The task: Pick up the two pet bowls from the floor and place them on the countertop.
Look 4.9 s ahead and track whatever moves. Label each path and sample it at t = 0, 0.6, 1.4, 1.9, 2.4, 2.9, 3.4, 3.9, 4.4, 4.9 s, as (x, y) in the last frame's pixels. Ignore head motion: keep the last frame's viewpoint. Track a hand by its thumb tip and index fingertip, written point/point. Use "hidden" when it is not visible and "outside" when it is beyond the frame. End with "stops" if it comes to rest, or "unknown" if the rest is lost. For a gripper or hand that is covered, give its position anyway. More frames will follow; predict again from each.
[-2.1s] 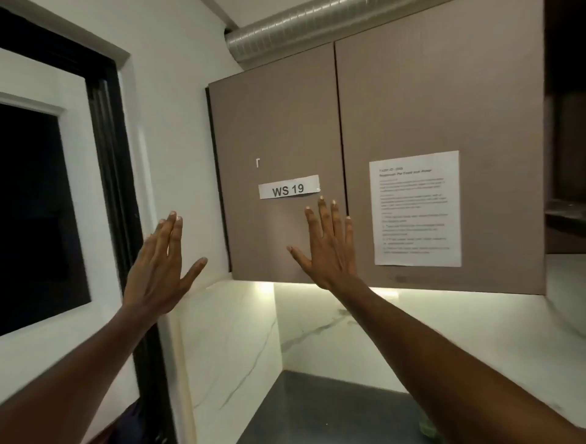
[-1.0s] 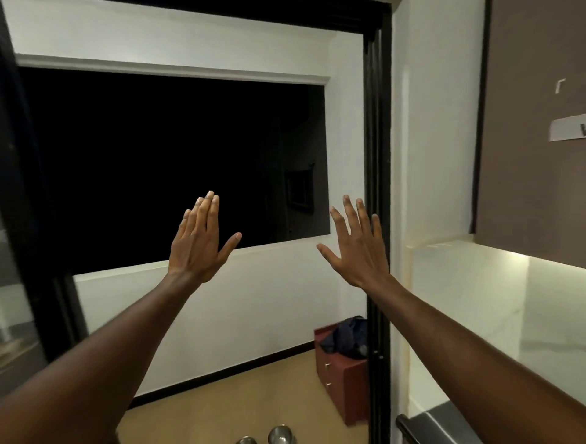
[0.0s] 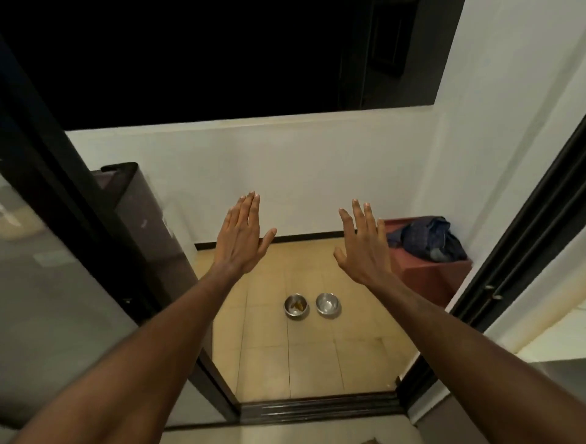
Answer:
steel bowl with kibble: (296, 306) (296, 306) (296, 306) (296, 306) (296, 300) (295, 246) (291, 178) (291, 173) (323, 227) (556, 363)
steel water bowl: (328, 304) (328, 304) (328, 304) (328, 304) (327, 300) (326, 248) (331, 187) (361, 184) (414, 238) outside
left hand: (274, 229)/(254, 199) (277, 250)/(263, 234) (292, 278)/(284, 270) (289, 307)/(285, 315) (291, 304)/(289, 312) (288, 253)/(286, 256) (283, 191)/(284, 194) (273, 189)/(276, 192) (296, 243)/(298, 250) (489, 350)/(492, 360)
right hand: (335, 250)/(343, 210) (328, 260)/(335, 236) (319, 284)/(328, 273) (336, 305)/(338, 314) (333, 303)/(332, 306) (330, 252)/(329, 253) (339, 195)/(335, 194) (372, 194)/(368, 194) (440, 265)/(429, 262) outside

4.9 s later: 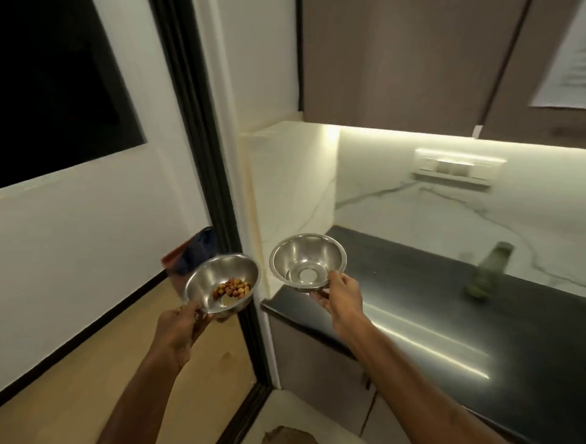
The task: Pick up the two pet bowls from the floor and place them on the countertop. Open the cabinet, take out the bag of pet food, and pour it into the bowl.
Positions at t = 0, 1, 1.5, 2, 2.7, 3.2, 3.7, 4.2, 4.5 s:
steel bowl with kibble: (223, 285) (379, 257) (386, 262) stops
steel water bowl: (308, 262) (445, 280) (443, 290) (445, 295) (450, 293) stops
brown cabinet door with paper sheet: (540, 69) (540, 69) (540, 69) (540, 69) outside outside hidden hidden hidden
left hand: (204, 305)/(208, 310) (360, 274)/(360, 278) (367, 279)/(363, 281) (366, 268)/(351, 272) (479, 113)/(486, 123) (484, 130)/(504, 142) outside unknown
right hand: (328, 274)/(319, 278) (453, 304)/(447, 300) (451, 314)/(446, 310) (456, 317)/(449, 318) (506, 148)/(544, 125) (514, 37)/outside unknown

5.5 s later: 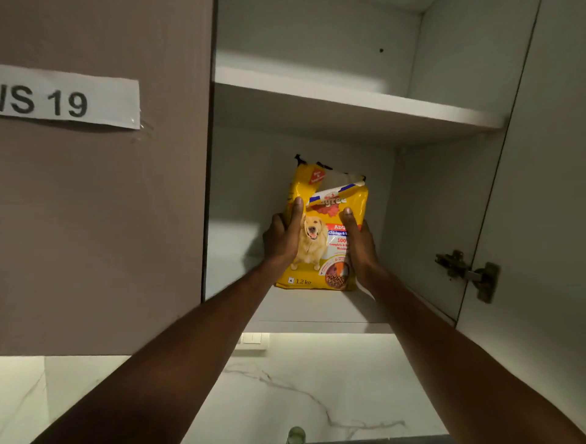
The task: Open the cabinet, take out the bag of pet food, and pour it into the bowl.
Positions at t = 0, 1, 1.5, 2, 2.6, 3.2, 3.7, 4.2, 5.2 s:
yellow pet food bag: (322, 231) outside outside outside outside outside outside outside outside
left hand: (296, 199)/(296, 220) outside outside outside outside outside outside outside outside
right hand: (342, 210)/(339, 220) outside outside outside outside outside outside outside outside

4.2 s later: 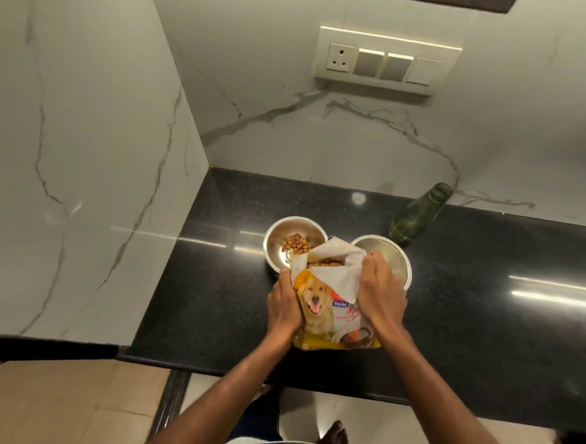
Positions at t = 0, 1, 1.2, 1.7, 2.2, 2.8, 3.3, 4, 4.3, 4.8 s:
yellow pet food bag: (331, 298) (343, 279) (343, 279) (339, 277) (340, 280) (341, 281) (346, 286) (333, 290) (322, 307) (330, 310)
left hand: (283, 268)/(304, 280) (282, 251)/(318, 256) (284, 255)/(320, 257) (285, 245)/(315, 257) (284, 255)/(319, 258) (283, 254)/(316, 259) (295, 248)/(320, 260) (311, 273)/(302, 260) (319, 313)/(307, 285) (305, 309)/(315, 251)
right hand: (370, 253)/(359, 265) (332, 215)/(348, 237) (330, 210)/(347, 230) (327, 209)/(348, 228) (327, 212)/(348, 233) (327, 214)/(349, 234) (346, 230)/(358, 238) (370, 259)/(359, 266) (365, 291)/(364, 281) (399, 287)/(392, 269)

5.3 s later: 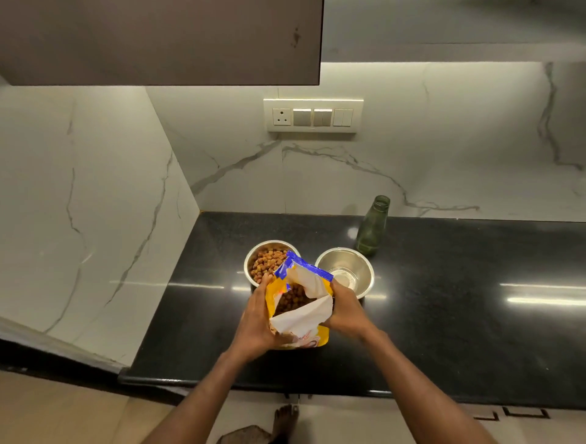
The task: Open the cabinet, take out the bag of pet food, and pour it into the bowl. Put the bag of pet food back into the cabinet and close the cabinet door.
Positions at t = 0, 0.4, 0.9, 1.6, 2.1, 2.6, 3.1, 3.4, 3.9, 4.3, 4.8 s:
yellow pet food bag: (299, 305) (293, 309) (299, 303) (290, 295) (304, 195) (310, 209) (317, 210) stops
left hand: (302, 338)/(275, 277) (283, 292)/(277, 275) (293, 337)/(282, 263) (285, 257)/(281, 267) (294, 159)/(291, 176) (307, 182)/(294, 196) (310, 177)/(291, 151) (346, 209)/(331, 159) unknown
right hand: (307, 318)/(310, 283) (298, 283)/(315, 291) (298, 322)/(305, 276) (298, 251)/(302, 264) (314, 165)/(320, 161) (318, 188)/(326, 188) (329, 189)/(338, 164) (356, 205)/(369, 174) unknown

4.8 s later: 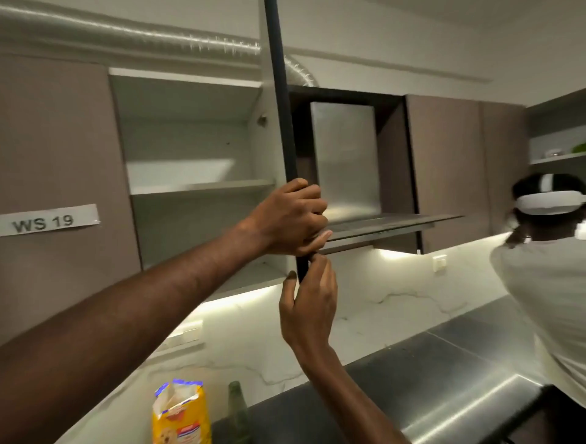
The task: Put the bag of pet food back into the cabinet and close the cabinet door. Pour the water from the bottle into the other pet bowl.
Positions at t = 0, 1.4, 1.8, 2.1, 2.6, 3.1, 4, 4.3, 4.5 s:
brown cabinet door with paper sheet: (282, 137) (192, 302) stops
green bottle: (239, 412) (239, 412) (239, 412) (236, 410) (238, 415) (254, 430) (260, 424) (259, 420) (257, 418)
left hand: (327, 228)/(305, 226) (140, 293)/(113, 281) outside outside outside outside stops
right hand: (291, 272)/(303, 257) (172, 342)/(173, 315) (237, 402)/(251, 377) (228, 413)/(237, 393) (232, 421)/(229, 406) (250, 441)/(239, 427) (253, 442)/(242, 429) stops

